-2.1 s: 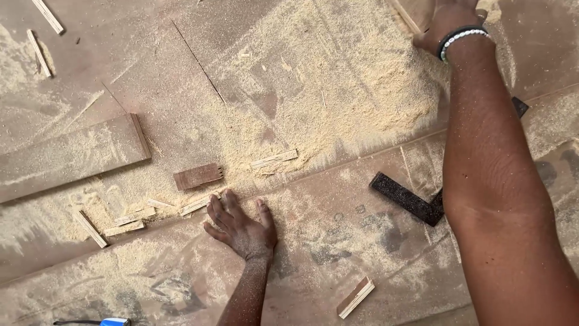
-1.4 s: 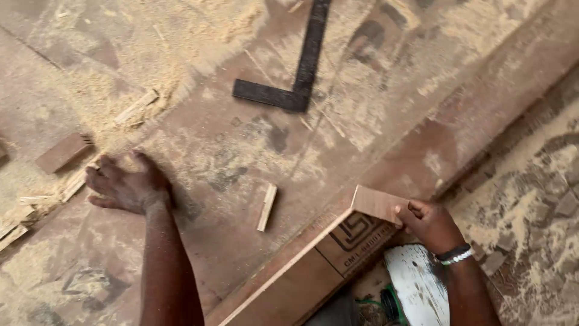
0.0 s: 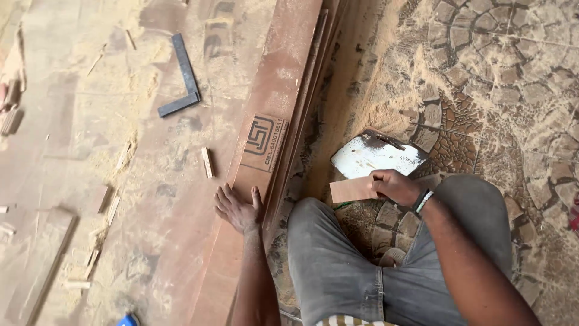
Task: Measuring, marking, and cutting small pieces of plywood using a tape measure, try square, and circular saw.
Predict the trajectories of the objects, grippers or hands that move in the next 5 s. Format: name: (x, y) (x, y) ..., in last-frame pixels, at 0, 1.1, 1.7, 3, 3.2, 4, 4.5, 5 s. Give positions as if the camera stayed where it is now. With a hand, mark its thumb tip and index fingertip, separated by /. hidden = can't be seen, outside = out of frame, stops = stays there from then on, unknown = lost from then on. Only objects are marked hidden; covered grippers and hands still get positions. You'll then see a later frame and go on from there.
small rectangular plywood piece: (353, 189) (344, 179) (332, 170) (339, 152) stops
green circular saw with wooden base plate: (377, 161) (381, 155) (384, 144) (361, 147) (362, 149) stops
left hand: (254, 187)/(225, 185) (343, 193)/(341, 185) (343, 170)/(344, 177) (357, 165)/(331, 151) stops
right hand: (369, 184)/(374, 192) (410, 131)/(410, 137) (393, 142)/(397, 149) (381, 123)/(386, 119) (359, 130)/(358, 118) (364, 127)/(366, 128) (357, 136)/(353, 130) (357, 138)/(349, 127)

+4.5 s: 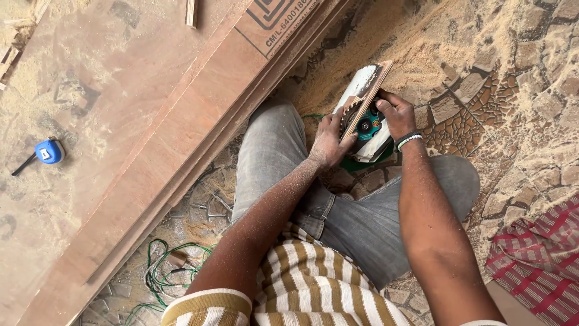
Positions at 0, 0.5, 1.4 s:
green circular saw with wooden base plate: (370, 119) (369, 121) (369, 131)
right hand: (377, 101)/(377, 90) (376, 105)/(375, 86) (383, 116)/(376, 92)

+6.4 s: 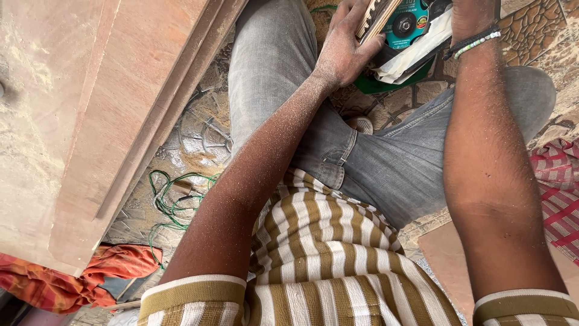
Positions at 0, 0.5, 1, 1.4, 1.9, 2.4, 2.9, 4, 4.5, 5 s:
small rectangular plywood piece: (367, 13) (369, 13) (379, 7) (381, 11) (380, 15) (379, 16) (379, 13) (377, 16) (374, 21) (376, 12)
green circular saw with wooden base plate: (407, 32) (407, 35) (404, 41) (405, 46) (405, 47) (404, 47) (403, 44) (404, 46) (399, 50) (402, 45)
left hand: (382, 38)/outside (381, 41)/outside (377, 56)/outside (379, 60)/(370, 3) (379, 60)/(370, 5) (377, 62)/(370, 6) (377, 61)/(369, 6) (376, 60)/(367, 7) (376, 59)/(366, 5) (375, 58)/(362, 7)

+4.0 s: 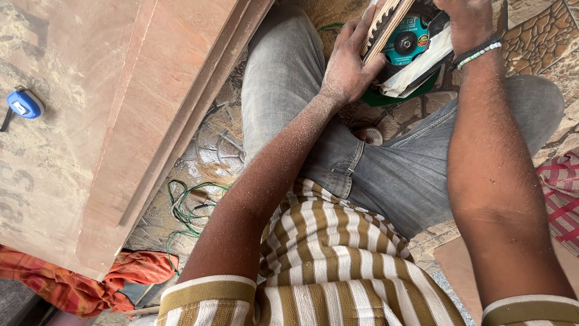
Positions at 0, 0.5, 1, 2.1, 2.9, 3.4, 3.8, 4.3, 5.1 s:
small rectangular plywood piece: (380, 14) (377, 20) (378, 11) (384, 12) (381, 12) (379, 14) (372, 14) (370, 21) (368, 18)
green circular saw with wooden base plate: (409, 42) (405, 46) (408, 41) (405, 44) (404, 44) (402, 45) (401, 34) stops
left hand: (382, 58)/(369, 6) (381, 57)/(368, 5) (380, 56)/(364, 7) (379, 60)/(368, 8) (378, 59)/(364, 10) (376, 62)/(362, 11) (376, 61)/(357, 10) (375, 67)/(355, 17) (374, 64)/(354, 15)
right hand: (441, 3)/(441, 3) (446, 7)/(449, 6) (436, 7)/outside (430, 19)/outside (427, 19)/outside (427, 18)/outside (429, 10)/outside (424, 14)/outside (424, 10)/outside

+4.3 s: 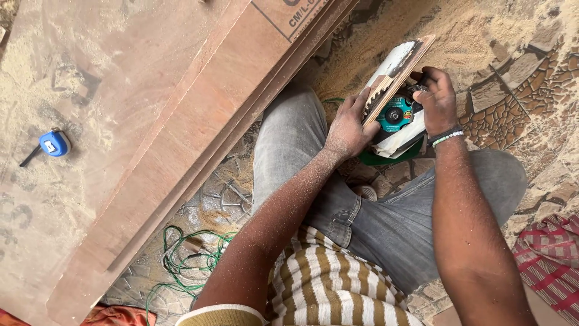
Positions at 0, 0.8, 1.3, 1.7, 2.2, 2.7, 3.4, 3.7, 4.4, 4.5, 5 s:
small rectangular plywood piece: (376, 91) (375, 88) (380, 86) (385, 88) (385, 83) (385, 84) (387, 96) (393, 103) (359, 148) (354, 154) (330, 186)
green circular saw with wooden base plate: (398, 109) (397, 106) (400, 107) (405, 106) (403, 108) (402, 106) (407, 116) (412, 123) (409, 135) (411, 151) (411, 183)
left hand: (377, 126)/(365, 85) (376, 124)/(364, 84) (378, 124)/(367, 84) (381, 129)/(373, 87) (379, 124)/(374, 81) (378, 125)/(372, 83) (380, 136)/(376, 94) (390, 136)/(382, 97) (370, 118)/(371, 123) (358, 120)/(358, 126) (281, 151)/(269, 131)
right hand: (418, 94)/(425, 68) (418, 91)/(429, 71) (421, 92)/(425, 73) (422, 102)/(429, 86) (427, 111)/(425, 99) (420, 103)/(425, 85) (423, 114)/(432, 104) (445, 103)/(443, 87) (451, 158)/(441, 148) (449, 173)/(444, 158) (446, 201)/(442, 181)

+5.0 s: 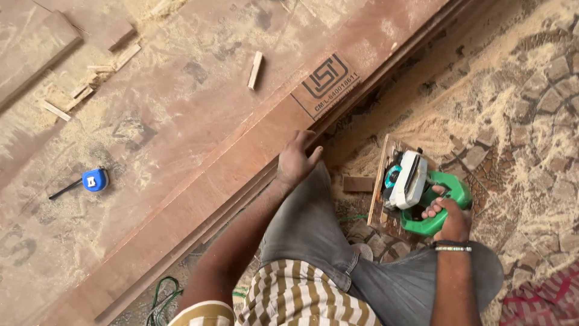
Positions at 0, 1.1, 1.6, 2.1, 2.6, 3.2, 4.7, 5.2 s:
small rectangular plywood piece: (358, 184) (341, 79) (325, 85) (318, 87) (316, 86) (315, 87) (318, 81) (323, 81)
green circular saw with wooden base plate: (414, 190) (425, 183) (402, 134) (378, 113) (376, 102) (374, 92) (386, 59) (428, 161)
left hand: (326, 151)/(317, 137) (326, 105)/(321, 77) (319, 101)/(312, 76) (319, 100)/(312, 77) (319, 99)/(313, 77) (318, 101)/(313, 78) (316, 98)/(310, 74) (314, 97)/(309, 75)
right hand: (441, 199)/(435, 189) (433, 200)/(432, 189) (441, 149)/(413, 147) (429, 121)/(396, 132) (421, 112)/(391, 124) (421, 104)/(391, 116) (439, 69)/(410, 73) (440, 195)/(439, 191)

